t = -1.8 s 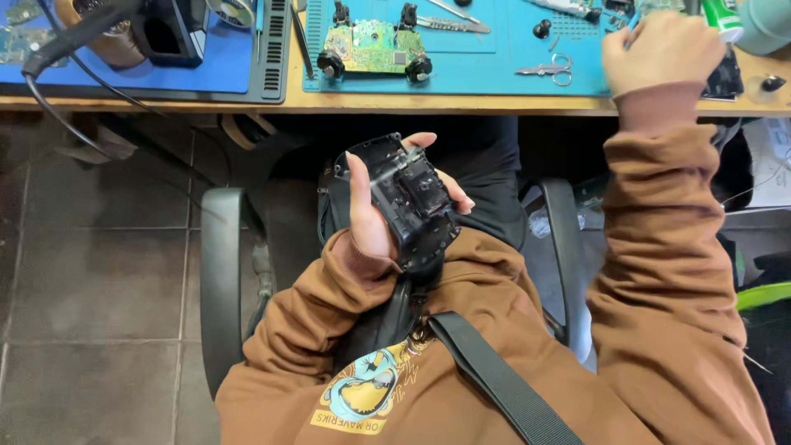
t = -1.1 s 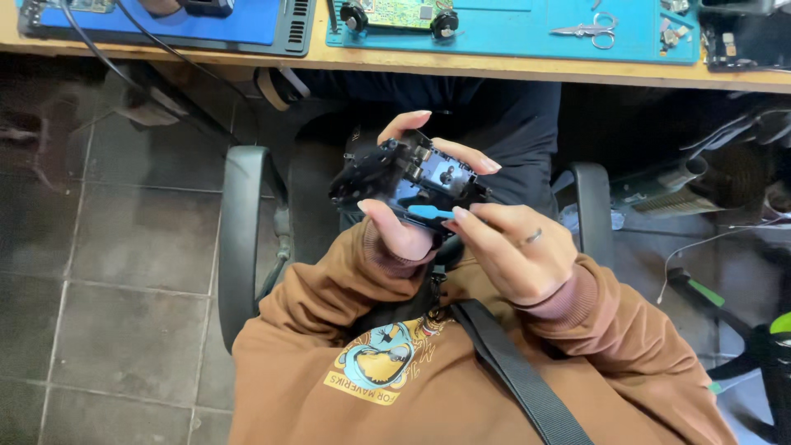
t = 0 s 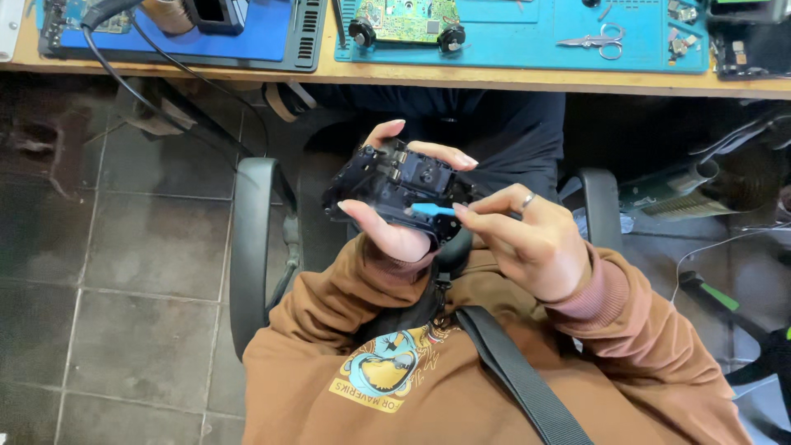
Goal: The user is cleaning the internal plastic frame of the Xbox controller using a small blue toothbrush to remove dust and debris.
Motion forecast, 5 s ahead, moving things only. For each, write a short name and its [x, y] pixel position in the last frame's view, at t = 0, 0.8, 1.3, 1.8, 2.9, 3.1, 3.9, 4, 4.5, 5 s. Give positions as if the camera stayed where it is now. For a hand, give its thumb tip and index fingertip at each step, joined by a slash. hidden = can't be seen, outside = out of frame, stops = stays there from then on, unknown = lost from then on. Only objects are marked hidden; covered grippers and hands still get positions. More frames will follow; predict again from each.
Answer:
black plastic controller frame: [398, 189] [395, 181] [434, 199] [460, 205] [460, 212] [459, 210] [443, 188] [437, 187] [424, 178] [411, 200]
small blue toothbrush: [450, 211] [442, 213] [510, 174] [549, 166] [542, 169] [525, 195] [509, 218] [501, 220] [472, 239] [469, 245]
left hand: [341, 215]/[403, 132] [334, 199]/[388, 127] [394, 166]/[474, 146] [424, 165]/[509, 163] [418, 169]/[504, 164] [425, 168]/[502, 162] [389, 154]/[472, 138] [386, 157]/[455, 136] [387, 162]/[438, 135] [363, 227]/[424, 149]
right hand: [488, 226]/[460, 220] [479, 239]/[459, 222] [537, 166]/[521, 164] [552, 189]/[537, 180] [559, 176]/[557, 170] [540, 206]/[538, 201] [531, 239]/[523, 227] [523, 240]/[515, 224] [505, 276]/[503, 276] [491, 269]/[482, 254]

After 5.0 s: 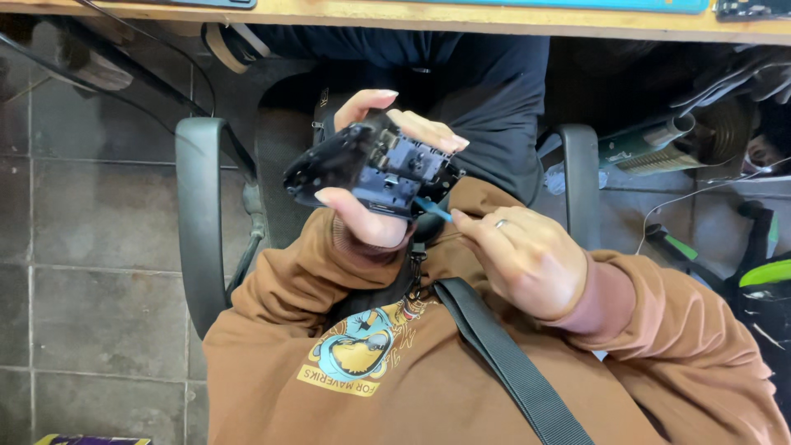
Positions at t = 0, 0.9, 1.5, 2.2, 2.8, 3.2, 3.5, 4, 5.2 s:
black plastic controller frame: [377, 171] [444, 168] [437, 165] [434, 172] [415, 149] [414, 152] [444, 193] [475, 237] [464, 281]
small blue toothbrush: [445, 216] [454, 222] [432, 212] [480, 160] [414, 160] [396, 181] [430, 149] [524, 190] [508, 207]
left hand: [320, 206]/[391, 107] [428, 97]/[494, 140] [411, 96]/[486, 138] [389, 132]/[474, 126] [337, 167]/[450, 112] [340, 197]/[457, 111] [374, 144]/[494, 141] [500, 257]/[524, 253] [450, 321]/[498, 332]
right hand: [469, 241]/[459, 225] [477, 229]/[468, 227] [457, 210]/[441, 204] [502, 176]/[499, 177] [431, 210]/[426, 167] [432, 222]/[412, 184] [485, 170]/[440, 153] [556, 213]/[533, 191] [528, 199]/[514, 197]

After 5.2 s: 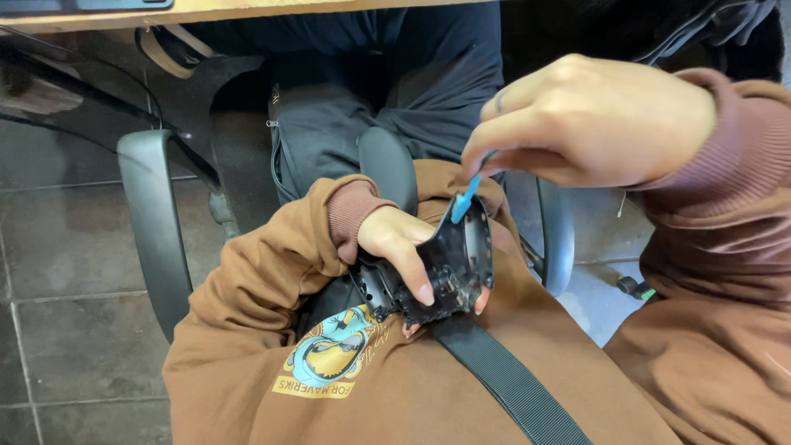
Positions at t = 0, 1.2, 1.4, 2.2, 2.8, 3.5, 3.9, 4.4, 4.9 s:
black plastic controller frame: [439, 269] [445, 263] [445, 261] [439, 235] [426, 175] [383, 187] [377, 181] [396, 185] [408, 182]
small blue toothbrush: [471, 189] [488, 198] [497, 156] [481, 154] [407, 186] [396, 255] [404, 219] [447, 190] [472, 153]
left hand: [428, 313]/[479, 316] [455, 292]/[492, 300] [448, 290]/[486, 293] [458, 247]/[474, 269] [483, 242]/[482, 142] [457, 161]/[399, 126] [449, 154]/[375, 125] [452, 188]/[424, 129] [455, 196]/[454, 145]
right hand: [490, 179]/[477, 178] [536, 182]/[506, 194] [517, 185]/[497, 169] [528, 139]/[525, 168] [436, 222]/[425, 191] [425, 284]/[407, 258] [432, 243]/[420, 224] [476, 212]/[466, 192] [494, 172]/[490, 150]

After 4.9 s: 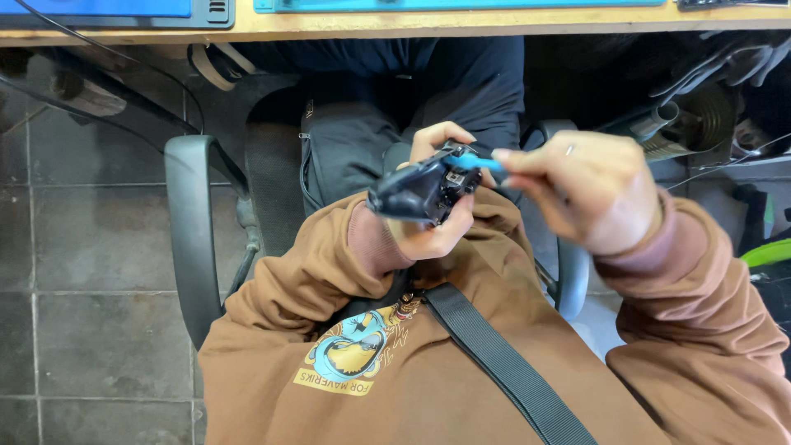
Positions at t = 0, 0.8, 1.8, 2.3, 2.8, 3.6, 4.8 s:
black plastic controller frame: [426, 188] [448, 218] [443, 205] [460, 190] [475, 197] [483, 179] [426, 199]
small blue toothbrush: [488, 164] [533, 173] [534, 175] [498, 176] [489, 140] [490, 222] [466, 220]
left hand: [470, 204]/[472, 155] [467, 268]/[518, 162] [459, 249]/[522, 153] [475, 236]/[490, 242] [479, 243]/[517, 208] [479, 227]/[471, 161] [496, 259]/[450, 165]
right hand: [508, 183]/[505, 162] [583, 151]/[553, 164] [581, 155]/[548, 161] [540, 170]/[515, 163] [527, 128]/[507, 128] [527, 241]/[510, 220] [491, 231]/[482, 219]

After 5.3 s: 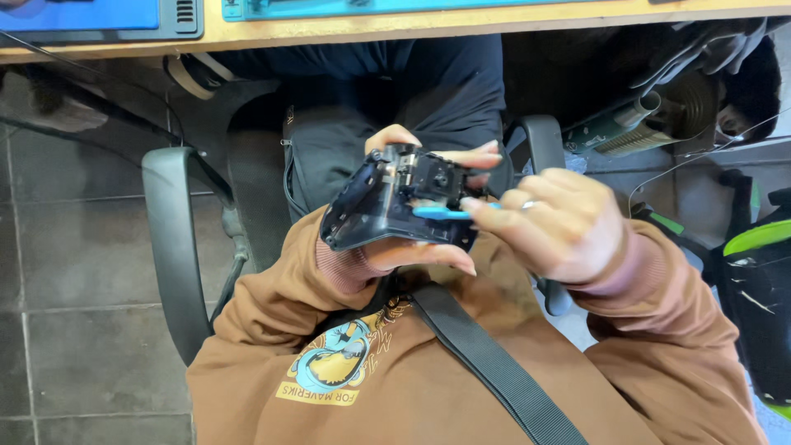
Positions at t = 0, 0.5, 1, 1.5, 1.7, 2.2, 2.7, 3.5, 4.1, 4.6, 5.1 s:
black plastic controller frame: [405, 200] [404, 198] [403, 200] [399, 209] [400, 214] [404, 208] [419, 185] [423, 164] [315, 261] [299, 281] [313, 267]
small blue toothbrush: [456, 215] [517, 179] [462, 242] [465, 233] [461, 229] [461, 226] [497, 207] [466, 218] [407, 247] [391, 241] [447, 253]
left hand: [467, 284]/[474, 165] [444, 291]/[461, 147] [440, 291]/[403, 177] [440, 294]/[432, 154] [443, 299]/[414, 173] [451, 298]/[412, 177] [400, 201]/[437, 114] [409, 182]/[491, 173] [350, 311]/[280, 222] [338, 333]/[216, 294] [336, 323]/[220, 268]
right hand: [491, 219]/[472, 214] [543, 208]/[538, 181] [479, 258]/[478, 237] [489, 237]/[486, 233] [486, 240]/[482, 227] [485, 239]/[482, 225] [528, 223]/[520, 198] [504, 227]/[492, 224] [430, 271]/[414, 245] [425, 265]/[407, 245] [487, 283]/[465, 260]

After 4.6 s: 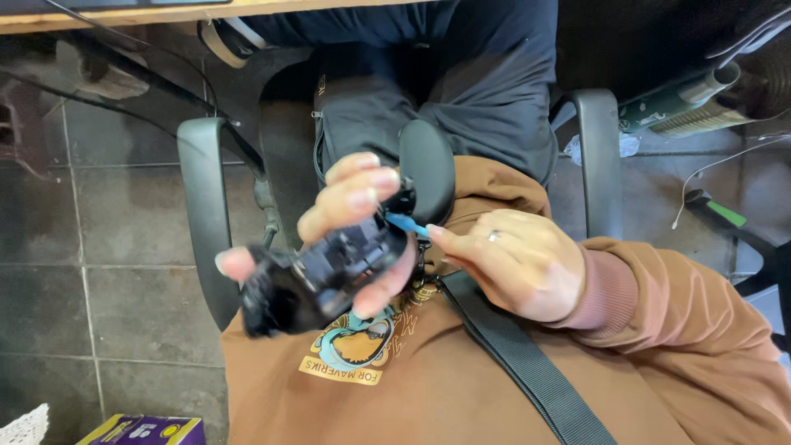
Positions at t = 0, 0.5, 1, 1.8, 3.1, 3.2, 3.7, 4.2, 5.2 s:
black plastic controller frame: [328, 269] [342, 256] [383, 143] [418, 128] [432, 150] [432, 161] [433, 132] [337, 81] [239, 65]
small blue toothbrush: [423, 231] [483, 248] [458, 223] [490, 205] [582, 161] [571, 165] outside outside outside
left hand: [365, 324]/[246, 278] [363, 314]/[250, 253] [373, 175]/[352, 81] [446, 173]/[486, 132] [395, 132]/[481, 91] [405, 140]/[493, 120] [399, 124]/[487, 118] [371, 131]/[335, 27] [243, 113]/[239, 32]
right hand: [458, 258]/[439, 237] [524, 284]/[502, 257] [496, 242]/[468, 230] [526, 221]/[511, 202] [608, 179]/[605, 178] [591, 186]/[589, 177] [623, 10]/outside outside outside

